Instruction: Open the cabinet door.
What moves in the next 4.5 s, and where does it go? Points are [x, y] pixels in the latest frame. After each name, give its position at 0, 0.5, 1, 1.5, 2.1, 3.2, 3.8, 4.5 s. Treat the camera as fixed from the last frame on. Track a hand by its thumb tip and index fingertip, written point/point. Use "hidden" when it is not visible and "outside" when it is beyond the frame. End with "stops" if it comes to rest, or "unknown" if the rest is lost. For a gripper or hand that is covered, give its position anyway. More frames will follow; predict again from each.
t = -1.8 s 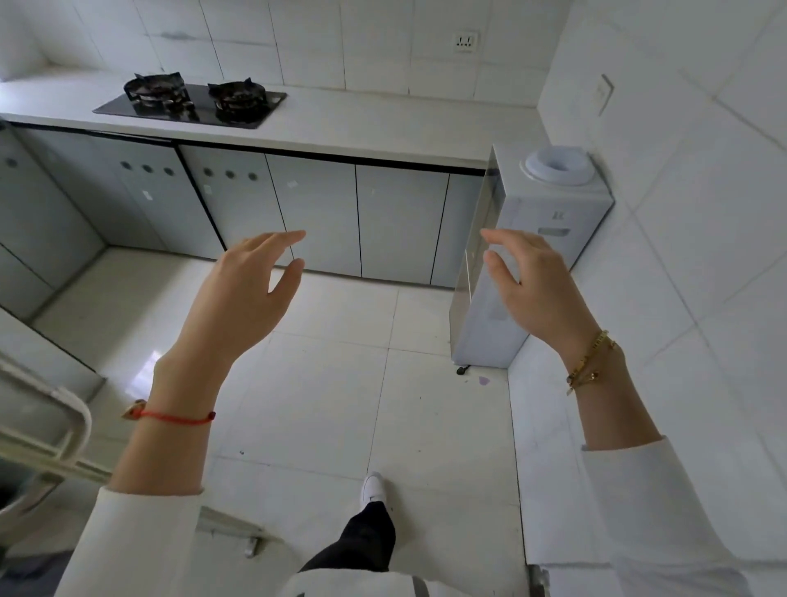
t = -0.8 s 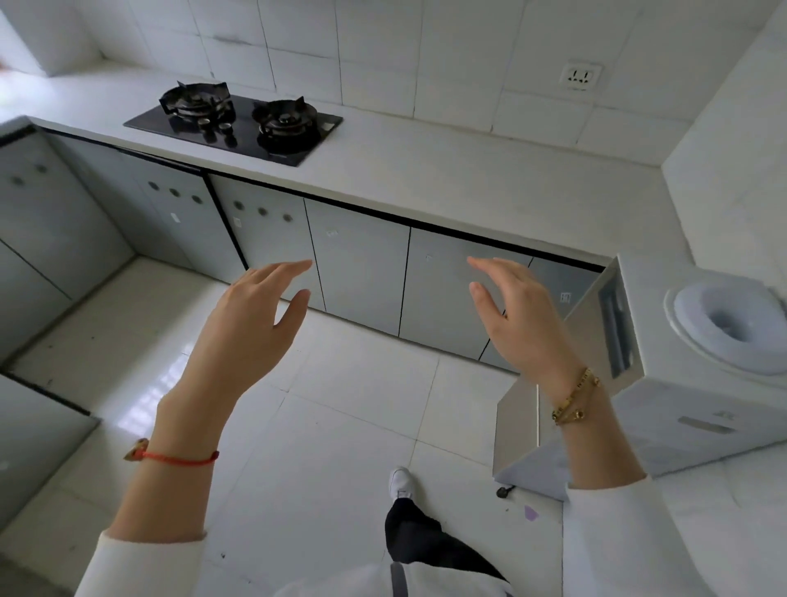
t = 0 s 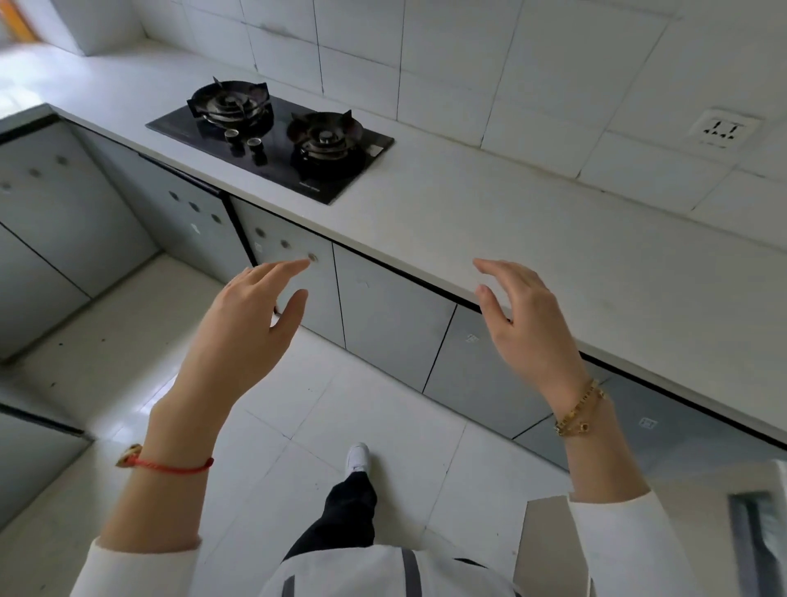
gray cabinet door with black trim: [387, 318] [387, 318] [387, 318] [387, 318] [387, 318] [388, 315] [383, 314] [371, 337]
left hand: [304, 296]/[307, 263] [326, 204]/[334, 184] [365, 215]/[371, 197] [377, 270]/[384, 255] [375, 351]/[380, 338] [426, 299]/[429, 289] [428, 300]/[432, 294] [383, 343]/[379, 328]
right hand: [482, 287]/[477, 264] [457, 220]/[457, 206] [482, 227]/[482, 214] [476, 282]/[476, 270] [444, 355]/[446, 343] [451, 325]/[459, 310] [446, 321]/[454, 304] [408, 356]/[404, 343]

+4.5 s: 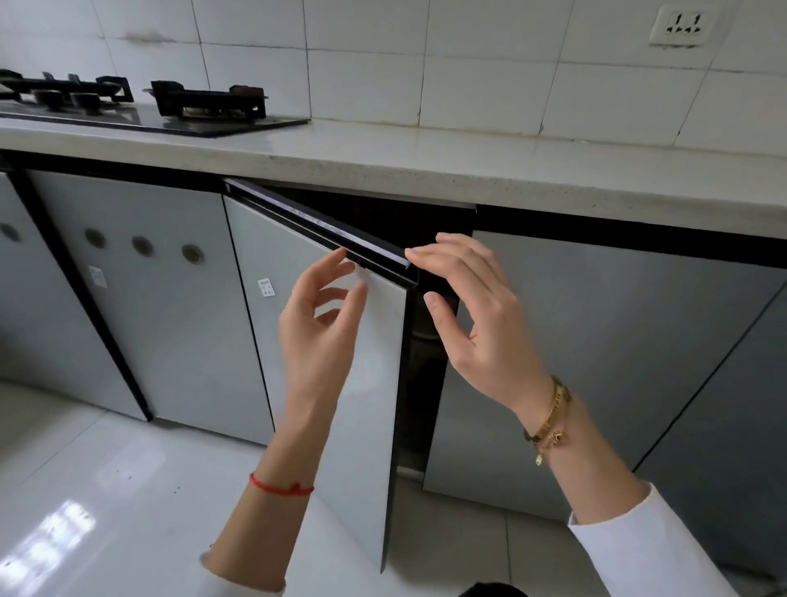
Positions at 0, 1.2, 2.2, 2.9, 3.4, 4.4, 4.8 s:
gray cabinet door with black trim: [322, 357] [204, 420] [188, 389] [178, 393] [175, 364] stops
gray cabinet door with black trim: [584, 369] [584, 369] [584, 369] [584, 369] [584, 369] [567, 343] [564, 368]
left hand: [361, 283]/[344, 252] [49, 421]/outside outside outside [239, 327]/[214, 278] [476, 277]/[468, 245] [472, 287]/[471, 259]
right hand: [431, 287]/[415, 254] [8, 362]/outside outside [2, 336]/outside [276, 291]/[274, 234] [482, 240]/[494, 196] [481, 257]/[495, 209]

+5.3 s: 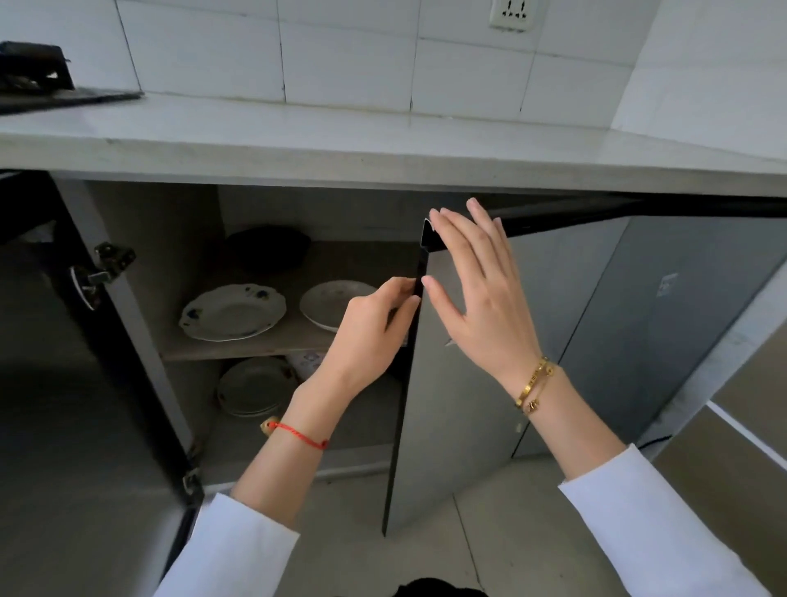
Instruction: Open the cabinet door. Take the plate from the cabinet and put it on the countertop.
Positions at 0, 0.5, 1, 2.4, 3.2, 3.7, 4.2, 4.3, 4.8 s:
gray cabinet door with black trim: [492, 369] [510, 406] [591, 424] [646, 416] [652, 436] [523, 425] stops
left hand: [414, 296]/[419, 281] [487, 356]/[487, 340] [672, 447]/[656, 396] outside outside [565, 380]/[570, 312] [340, 368]/[328, 307] [295, 369]/[278, 313] [192, 356]/[173, 326]
right hand: [430, 269]/[442, 211] [500, 315]/[529, 256] [688, 388]/[752, 328] outside outside [700, 355]/[713, 307] [463, 341]/[467, 299] [422, 337]/[425, 298] [298, 320]/[299, 303]

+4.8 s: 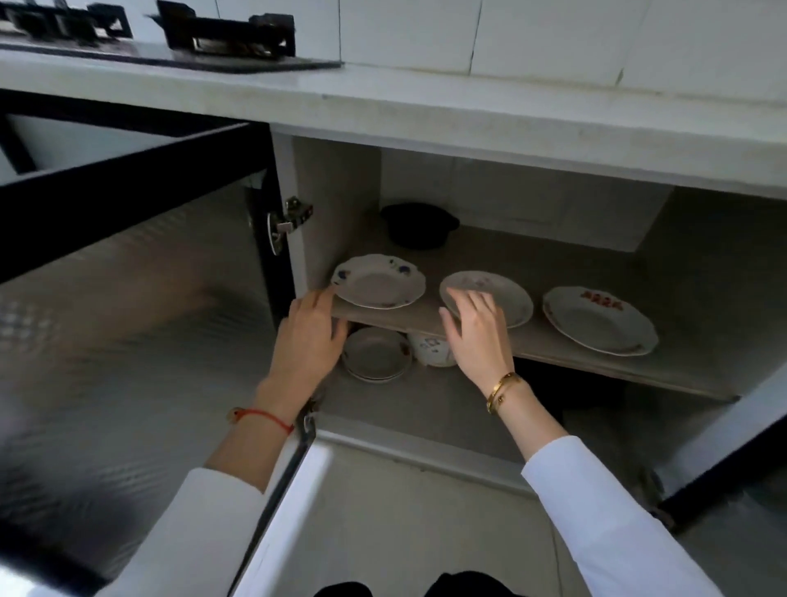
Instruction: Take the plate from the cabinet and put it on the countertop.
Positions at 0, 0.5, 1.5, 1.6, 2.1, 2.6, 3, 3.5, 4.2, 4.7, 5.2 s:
scalloped plate with blue flowers: [378, 282] [378, 282] [382, 294] [385, 300] [403, 367] [400, 435] [398, 436] [419, 348] outside outside outside
left hand: [343, 319]/[332, 287] [344, 294]/[332, 299] [348, 306]/[346, 312] [349, 314]/[347, 318] [355, 389]/[357, 371] [337, 478]/[343, 453] [337, 478]/[336, 449] [337, 384]/[328, 337] unknown
right hand: [444, 309]/[448, 291] [423, 288]/[427, 297] [423, 305]/[420, 321] [428, 314]/[425, 326] [451, 397]/[455, 400] [460, 481]/[468, 480] [460, 479]/[466, 474] [521, 392]/[530, 386] unknown

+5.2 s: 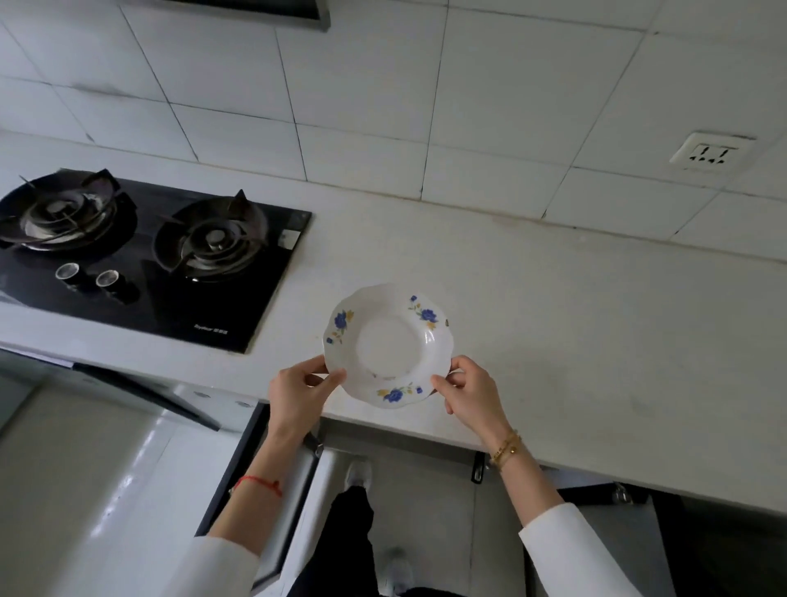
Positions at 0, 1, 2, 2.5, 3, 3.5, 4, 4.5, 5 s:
scalloped plate with blue flowers: [389, 345] [359, 310] stops
left hand: [341, 370]/[339, 357] [322, 322]/[322, 321] [311, 294]/[304, 273] [333, 349]/[331, 320] [360, 486]/[360, 447] [365, 527]/[365, 488] [373, 484]/[376, 463] [378, 447]/[381, 434] [385, 416]/[385, 405]
right hand: [432, 377]/[442, 379] [390, 330]/[398, 332] [411, 309]/[426, 296] [448, 363]/[466, 339] [509, 498]/[526, 458] [504, 535]/[516, 499] [464, 494]/[473, 472] [445, 457]/[455, 443] [446, 425]/[450, 417]

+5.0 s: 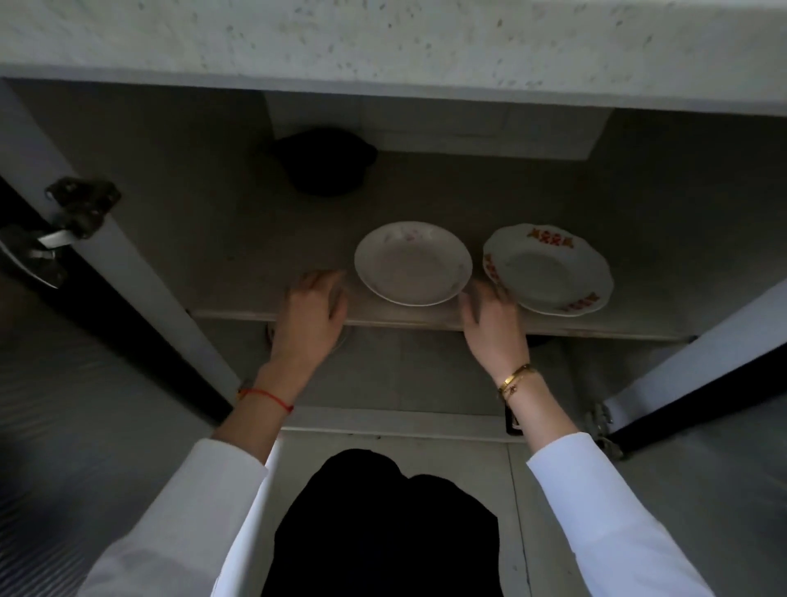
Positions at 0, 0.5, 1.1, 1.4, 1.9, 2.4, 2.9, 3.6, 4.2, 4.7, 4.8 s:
round plate with pale pink flowers: [413, 263] [414, 262] [414, 296] [409, 342] [400, 384] [380, 374] [374, 326] hidden hidden hidden hidden
left hand: [341, 292]/[340, 276] [363, 269]/[350, 273] [357, 311]/[354, 305] [342, 355]/[334, 337] [329, 394]/[318, 364] [314, 393]/[302, 361] [277, 415]/[263, 386] unknown
right hand: [465, 293]/[469, 284] [462, 279]/[468, 296] [464, 314]/[462, 311] [467, 360]/[464, 351] [468, 400]/[463, 382] [454, 397]/[451, 378] [506, 424]/[499, 391] unknown

